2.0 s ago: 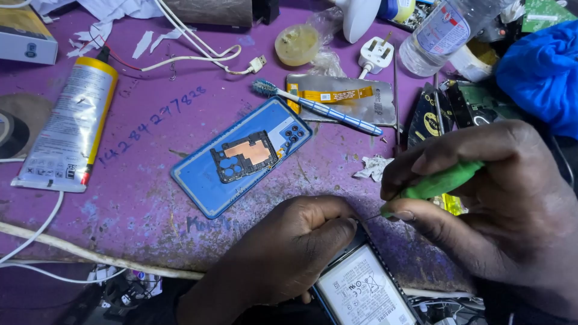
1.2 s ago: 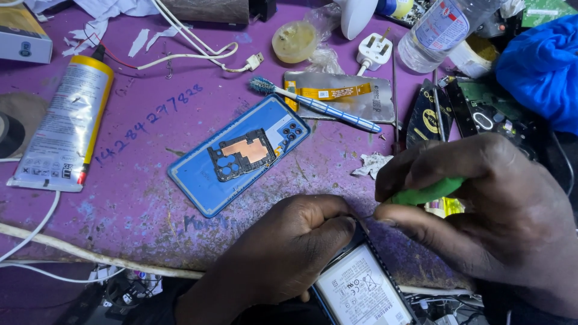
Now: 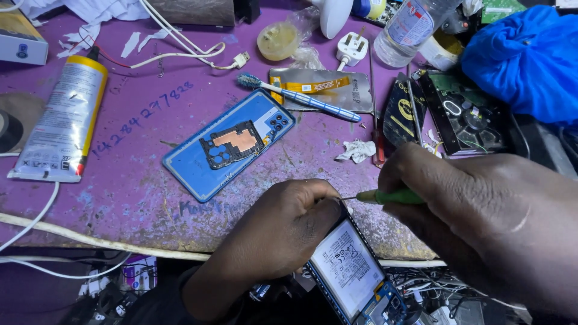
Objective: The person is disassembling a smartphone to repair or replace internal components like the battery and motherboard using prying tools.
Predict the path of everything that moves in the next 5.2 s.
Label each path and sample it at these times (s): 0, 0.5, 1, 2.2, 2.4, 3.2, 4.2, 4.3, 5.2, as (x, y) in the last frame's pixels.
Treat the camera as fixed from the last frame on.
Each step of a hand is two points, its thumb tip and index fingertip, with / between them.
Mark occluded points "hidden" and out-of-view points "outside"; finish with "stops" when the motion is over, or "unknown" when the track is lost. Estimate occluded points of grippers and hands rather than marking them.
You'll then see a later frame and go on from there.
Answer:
opened smartphone with exposed battery: (350, 269) (349, 271) (350, 274) (348, 274) (364, 261) (92, 98) (130, 112) stops
green precision screwdriver: (390, 196) (393, 192) (386, 194) (398, 189) (487, 138) (231, 157) (235, 170) (236, 169) (238, 165)
left hand: (337, 204)/(338, 231) (334, 204)/(322, 232) (336, 212)/(325, 237) (333, 212)/(325, 239) (335, 192)/(338, 209) (106, 157)/(96, 110) (135, 162)/(123, 116) stops
right hand: (389, 214)/(389, 191) (369, 208)/(416, 188) (380, 218)/(381, 171) (376, 207)/(392, 182) (424, 156)/(430, 146) (219, 171)/(208, 175) (228, 182)/(209, 178) (237, 183)/(213, 180) (232, 179)/(218, 182)

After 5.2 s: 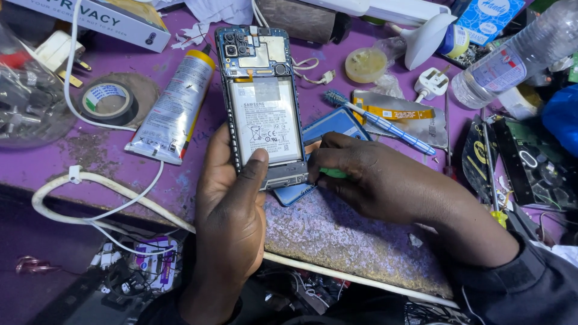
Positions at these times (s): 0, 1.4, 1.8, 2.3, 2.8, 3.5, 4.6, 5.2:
opened smartphone with exposed battery: (262, 108) (263, 109) (263, 109) (263, 111) (264, 111) (292, 115) (384, 170) (382, 169)
green precision screwdriver: (331, 172) (333, 170) (334, 165) (334, 167) (327, 174) (410, 135) (426, 224) (431, 229)
left hand: (262, 153)/(249, 110) (262, 154)/(250, 111) (263, 155)/(252, 114) (263, 155)/(253, 113) (263, 155)/(251, 114) (302, 185)/(282, 124) (397, 240)/(395, 165) (397, 237)/(389, 163)
right hand: (322, 184)/(310, 184) (324, 181)/(307, 180) (310, 181)/(311, 177) (313, 179)/(307, 177) (319, 184)/(301, 175) (383, 140)/(382, 135) (402, 219)/(402, 218) (403, 224)/(402, 222)

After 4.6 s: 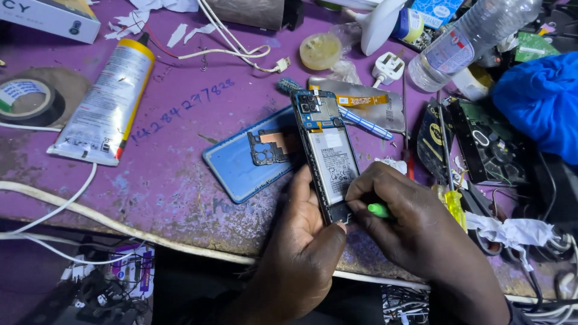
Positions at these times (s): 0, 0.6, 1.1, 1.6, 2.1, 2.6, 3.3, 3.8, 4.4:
opened smartphone with exposed battery: (329, 157) (328, 157) (328, 157) (328, 156) (334, 154) (330, 154) (335, 154) (337, 153) (341, 154)
green precision screwdriver: (376, 209) (380, 214) (393, 203) (391, 205) (382, 203) (379, 211) (385, 209) (384, 208) (389, 206)
left hand: (344, 228)/(340, 151) (344, 226)/(336, 150) (346, 224)/(325, 157) (348, 221)/(325, 155) (346, 226)/(339, 150) (346, 219)/(330, 150) (347, 224)/(340, 151) (345, 225)/(333, 154) (351, 216)/(343, 156)
right hand: (353, 207)/(353, 205) (353, 211)/(353, 210) (364, 199)/(363, 200) (357, 206)/(357, 202) (360, 201)/(360, 206) (354, 207)/(354, 214) (355, 204)/(353, 203) (354, 205)/(354, 208) (352, 212)/(360, 207)

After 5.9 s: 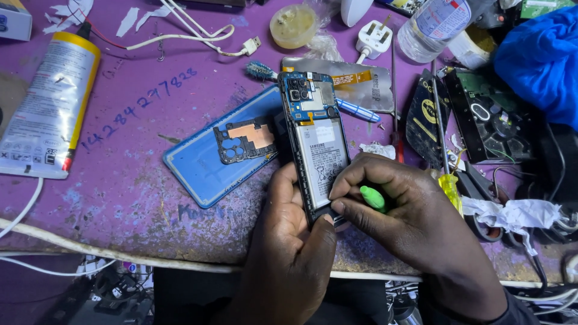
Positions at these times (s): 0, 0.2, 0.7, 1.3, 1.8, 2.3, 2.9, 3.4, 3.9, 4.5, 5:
opened smartphone with exposed battery: (317, 149) (318, 148) (318, 149) (318, 152) (319, 154) (315, 150) (324, 151) (329, 162) (322, 162) (107, 88) (107, 91)
green precision screwdriver: (372, 198) (374, 197) (374, 196) (377, 193) (377, 203) (371, 205) (386, 192) (386, 191) (382, 190) (468, 190) (354, 98)
left hand: (330, 220)/(321, 153) (330, 219)/(319, 154) (329, 218)/(322, 155) (330, 212)/(326, 161) (329, 218)/(328, 159) (329, 220)/(318, 150) (333, 219)/(325, 184) (342, 229)/(333, 176) (332, 227)/(327, 172) (155, 175)/(101, 98) (160, 155)/(114, 94)
right hand: (334, 206)/(336, 199) (334, 206)/(337, 201) (332, 207)/(336, 199) (332, 204)/(337, 197) (335, 211)/(331, 212) (339, 209)/(335, 210) (338, 223)/(351, 204) (350, 226)/(367, 180) (347, 208)/(360, 179) (545, 131)/(460, 169) (330, 103)/(330, 72)

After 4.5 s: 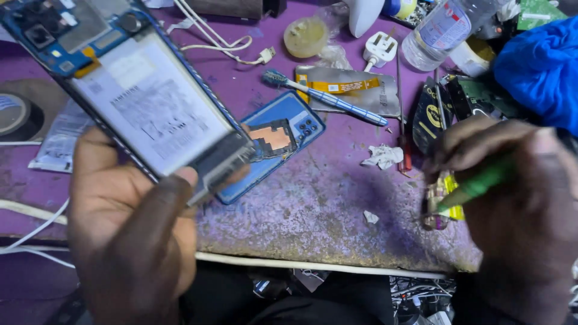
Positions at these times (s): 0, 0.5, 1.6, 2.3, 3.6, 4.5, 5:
opened smartphone with exposed battery: (144, 95) (138, 97) (167, 98) (169, 96) (158, 91) stops
green precision screwdriver: (470, 188) (365, 104) (296, 131) (327, 120) (263, 158) (270, 143) (266, 148)
left hand: (184, 173)/(137, 104) (184, 156)/(143, 101) (204, 166)/(173, 107) (205, 162)/(173, 105) (196, 159)/(166, 100) stops
right hand: (538, 133)/(462, 169) (342, 109)/(342, 81) (289, 140)/(286, 119) (314, 119)/(310, 111) (250, 170)/(253, 165) (257, 157)/(250, 158) (250, 174)/(257, 169)

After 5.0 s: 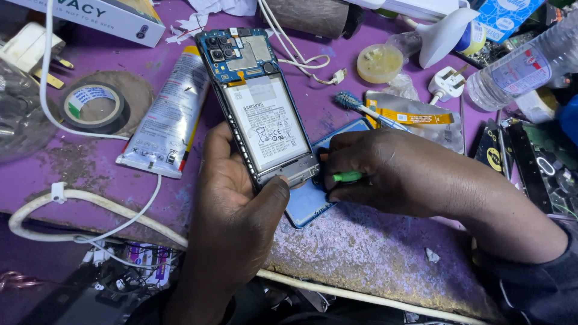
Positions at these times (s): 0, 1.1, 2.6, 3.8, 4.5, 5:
opened smartphone with exposed battery: (256, 109) (254, 110) (260, 114) (420, 173) (424, 177) (423, 178)
green precision screwdriver: (346, 177) (345, 183) (381, 213) (478, 240) (483, 239) (479, 241)
left hand: (284, 181)/(262, 116) (284, 180)/(260, 116) (297, 179)/(266, 120) (436, 255)/(414, 174) (443, 254)/(424, 173) (441, 256)/(427, 174)
right hand: (326, 201)/(332, 197) (342, 199)/(327, 183) (378, 223)/(365, 201) (456, 235)/(448, 236) (459, 237)/(447, 235) (455, 239)/(449, 240)

